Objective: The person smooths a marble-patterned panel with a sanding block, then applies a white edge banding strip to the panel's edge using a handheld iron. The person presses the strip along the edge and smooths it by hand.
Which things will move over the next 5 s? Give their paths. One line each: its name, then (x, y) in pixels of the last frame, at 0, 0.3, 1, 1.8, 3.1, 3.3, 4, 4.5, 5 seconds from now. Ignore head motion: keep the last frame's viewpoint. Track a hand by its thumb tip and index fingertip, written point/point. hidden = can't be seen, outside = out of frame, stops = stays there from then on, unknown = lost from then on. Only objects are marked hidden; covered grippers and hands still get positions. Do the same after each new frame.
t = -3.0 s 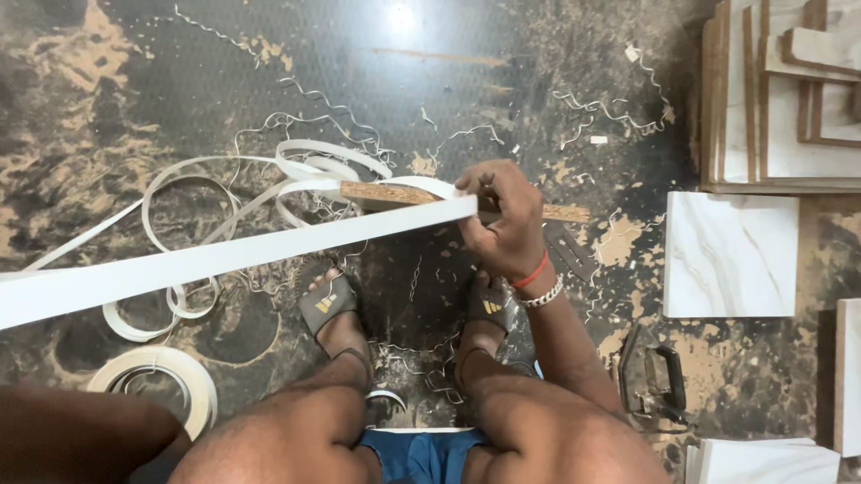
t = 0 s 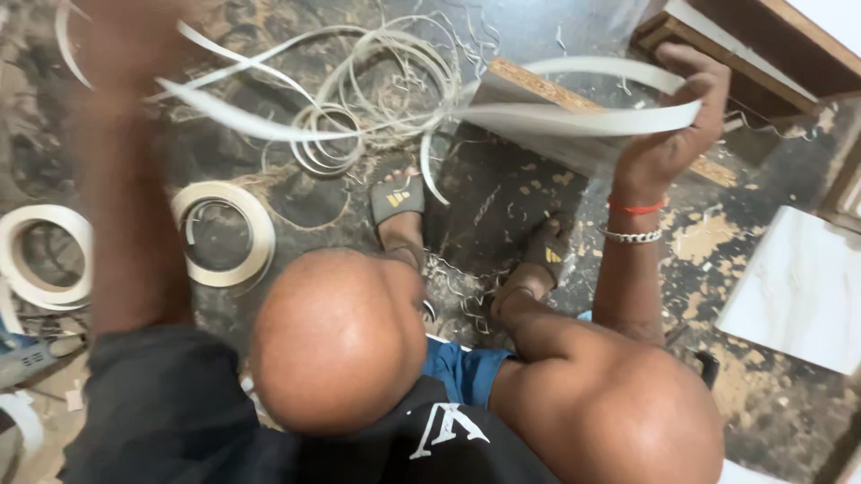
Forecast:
white edge banding strip: (269, 130) (288, 148) (455, 68) (551, 98) (587, 132) (595, 131) (619, 131) (597, 114) (592, 115)
marble-patterned chipboard panel: (565, 141) (600, 152) (576, 133) (584, 126) (620, 156) (620, 154) (625, 153) (615, 143) (599, 140)
metal iron with black handle: (697, 363) (697, 363) (697, 363) (697, 363) (697, 363) (697, 363) (697, 363) (697, 363) (682, 383)
right hand: (711, 92)/(670, 61) (688, 76)/(659, 54) (630, 88)/(632, 110) (684, 162)/(701, 135) (756, 191)/(752, 181) (752, 192)/(752, 180) (749, 185)/(743, 180) (766, 225)/(767, 212) (717, 359)/(701, 377)

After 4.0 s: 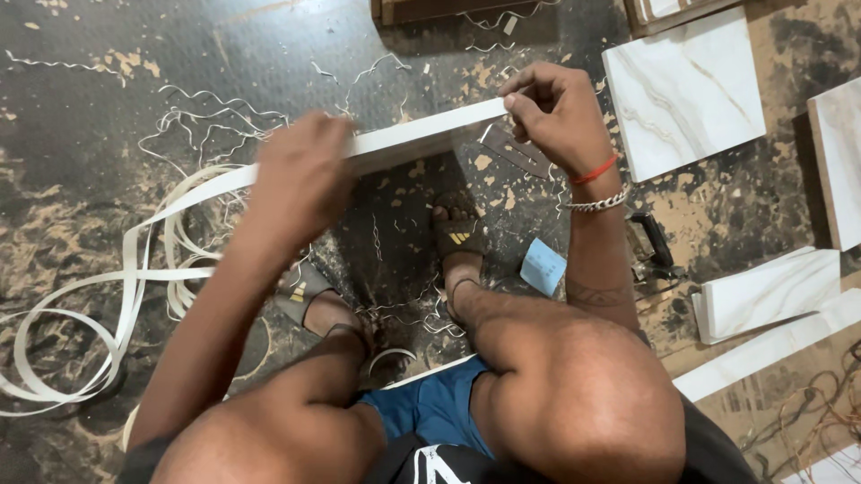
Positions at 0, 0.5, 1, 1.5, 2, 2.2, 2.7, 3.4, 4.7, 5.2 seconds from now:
white edge banding strip: (377, 140) (344, 143) (343, 148) (311, 152) (294, 156) (281, 163) (193, 188) (196, 186) (149, 215) (82, 217)
marble-patterned chipboard panel: (397, 151) (375, 156) (361, 163) (359, 160) (357, 160) (326, 172) (360, 160) (392, 149) (281, 180) (232, 193)
metal iron with black handle: (648, 251) (648, 251) (632, 253) (637, 185) (530, 80) (504, 85) (376, 117) (524, 81) (204, 171) (209, 168)
left hand: (345, 157)/(346, 137) (468, 119)/(462, 123) (468, 122)/(460, 125) (449, 122)/(453, 121) (447, 124)/(457, 116) (428, 130)/(420, 136) (327, 164)/(325, 157) (298, 168)/(298, 167) (270, 175)/(238, 153) (209, 412)/(209, 387)
right hand: (509, 98)/(502, 97) (558, 108)/(552, 97) (646, 210)/(649, 231) (704, 167)/(682, 145) (599, 15)/(574, 3) (573, 25)/(553, 12) (430, 56)/(412, 13) outside (264, 83)/(254, 34) (259, 86)/(248, 30)

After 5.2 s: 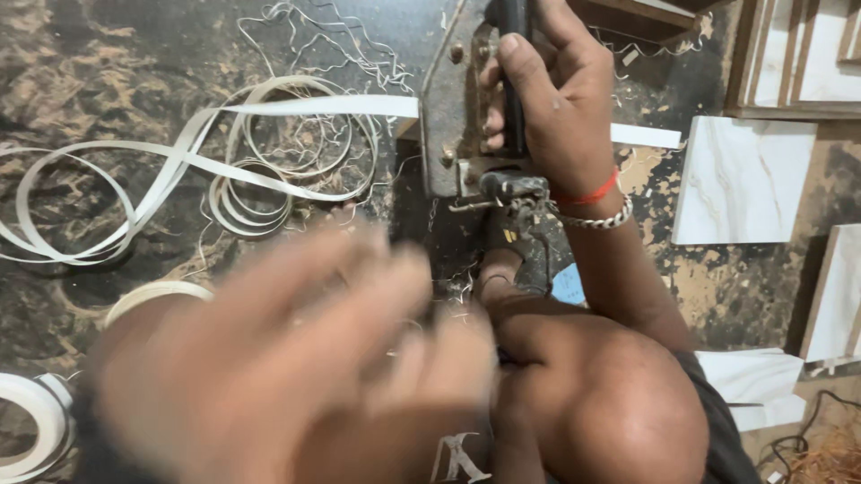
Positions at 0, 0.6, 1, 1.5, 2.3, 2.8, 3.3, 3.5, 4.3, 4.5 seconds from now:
white edge banding strip: (323, 105) (406, 101) (449, 111) (475, 115) (568, 127) (550, 129) (563, 135) (557, 129) (504, 124) (517, 126)
marble-patterned chipboard panel: (409, 129) (426, 121) (477, 134) (511, 140) (563, 143) (542, 146) (573, 147) (549, 140) (525, 137) (535, 139)
metal iron with black handle: (471, 108) (499, 102) (584, 114) (692, 137) (746, 195) (659, 294) (718, 304) stops
left hand: (360, 340)/(395, 318) (406, 110)/(411, 58) (419, 116)/(413, 102) (423, 111)/(415, 98) (515, 123)/(518, 112) (490, 124)/(488, 116) (512, 135)/(519, 122) (503, 129)/(512, 119) (446, 132)/(441, 108) (435, 128)/(426, 112)
right hand: (507, 42)/outside (520, 44)/outside (622, 66)/(637, 4) (751, 91)/(763, 32) (833, 169)/(813, 134) (697, 267)/(685, 290) (670, 172)/(701, 141) (581, 150)/(597, 112) (593, 155)/(616, 115) (643, 160)/(665, 133)

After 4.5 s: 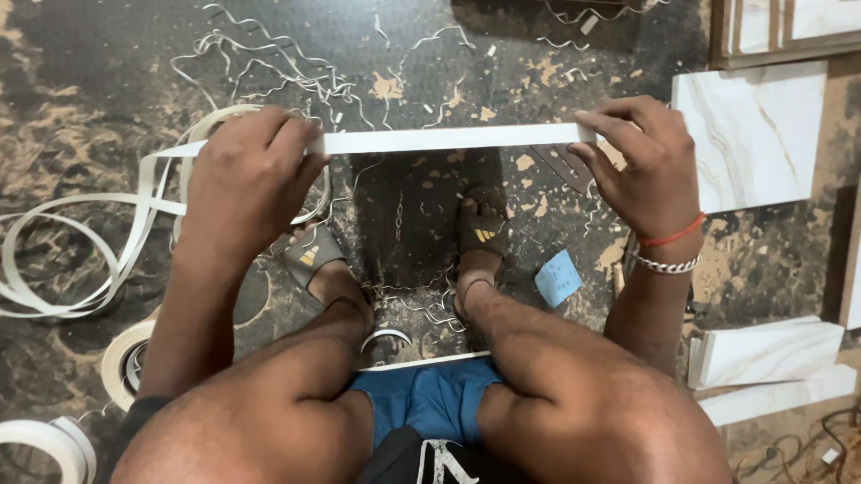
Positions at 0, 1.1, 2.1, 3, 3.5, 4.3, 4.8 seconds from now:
white edge banding strip: (404, 140) (402, 134) (326, 116) (410, 119) (333, 116) (415, 112) (418, 123)
marble-patterned chipboard panel: (444, 145) (448, 145) (461, 124) (460, 138) (464, 132) (457, 138) (462, 149)
left hand: (321, 154)/(306, 140) (317, 146)/(310, 126) (467, 141)/(450, 92) (441, 151)/(392, 65) (455, 134)/(450, 101) (420, 141)/(392, 69) (429, 165)/(404, 74)
right hand: (566, 149)/(581, 118) (561, 148)/(587, 60) (426, 51)/outside (542, 48)/(563, 9) (429, 60)/(442, 10) (528, 84)/(545, 9) (687, 38)/(659, 6)

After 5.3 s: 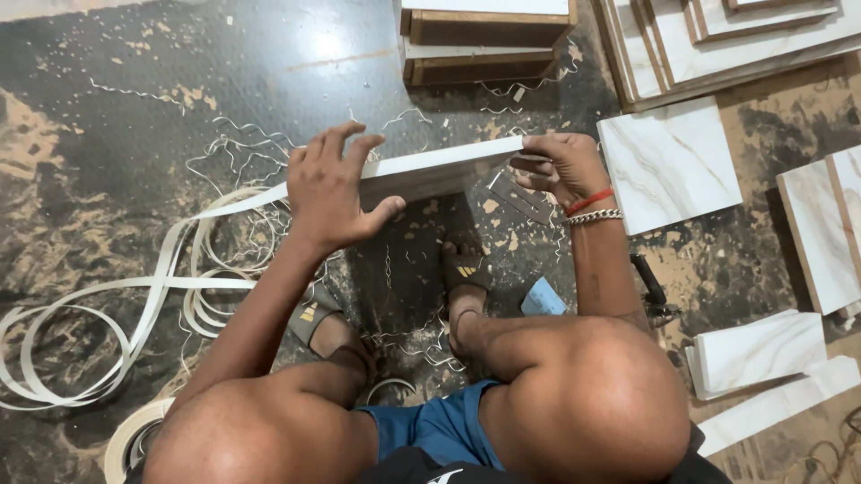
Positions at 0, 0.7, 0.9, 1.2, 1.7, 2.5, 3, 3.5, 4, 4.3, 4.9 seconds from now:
white edge banding strip: (390, 167) (396, 166) (390, 167) (388, 166) (313, 170) (361, 159) (327, 181) (377, 189) (378, 206) (391, 204) (396, 202)
marble-patterned chipboard panel: (420, 180) (423, 179) (421, 180) (421, 179) (420, 176) (414, 175) (383, 186) (436, 193) (430, 202) stops
left hand: (402, 201)/(377, 138) (400, 205)/(376, 143) (400, 204)/(376, 145) (397, 203)/(374, 140) (412, 170)/(406, 141) (375, 176)/(326, 121) (348, 202)/(338, 187) (357, 201)/(340, 185) (334, 219)/(314, 211) (317, 223)/(308, 216) (336, 229)/(335, 200)
right hand: (531, 138)/(528, 145) (550, 111)/(550, 119) (529, 137)/(528, 137) (533, 93)/(533, 86) (377, 126)/(392, 86) (502, 113)/(484, 76) (390, 172)/(390, 158) (499, 185)/(506, 168) (504, 190)/(515, 174) (533, 178)/(541, 163) (531, 181)/(543, 172)

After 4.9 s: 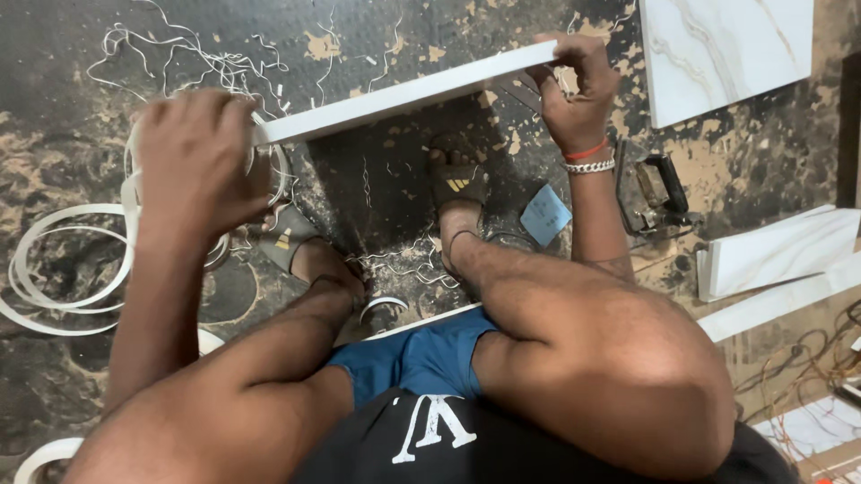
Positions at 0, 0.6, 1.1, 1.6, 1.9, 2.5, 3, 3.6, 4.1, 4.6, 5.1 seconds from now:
white edge banding strip: (350, 109) (348, 115) (338, 113) (326, 118) (316, 119) (280, 127) (244, 138) (247, 133) (217, 141) (193, 150) (195, 147)
marble-patterned chipboard panel: (404, 106) (389, 117) (381, 116) (382, 115) (372, 114) (424, 97) (374, 114) (417, 98) (379, 111) (343, 123) (390, 104)
metal iron with black handle: (654, 195) (654, 195) (642, 192) (634, 108) (592, 41) (506, 66) (419, 89) (586, 41) (423, 80) (362, 103) (549, 48)
left hand: (272, 154)/(262, 114) (475, 88)/(477, 75) (472, 83)/(478, 78) (470, 87)/(464, 87) (469, 89)/(467, 88) (410, 94)/(399, 95) (360, 116)/(350, 110) (360, 112)/(364, 100) (346, 115)/(330, 122) (307, 124)/(296, 129) (303, 119)/(292, 124)
right hand: (536, 63)/(554, 49) (540, 73)/(558, 44) (661, 137)/(661, 171) (714, 80)/(706, 37) outside outside (444, 23)/outside outside outside (405, 25)/outside outside

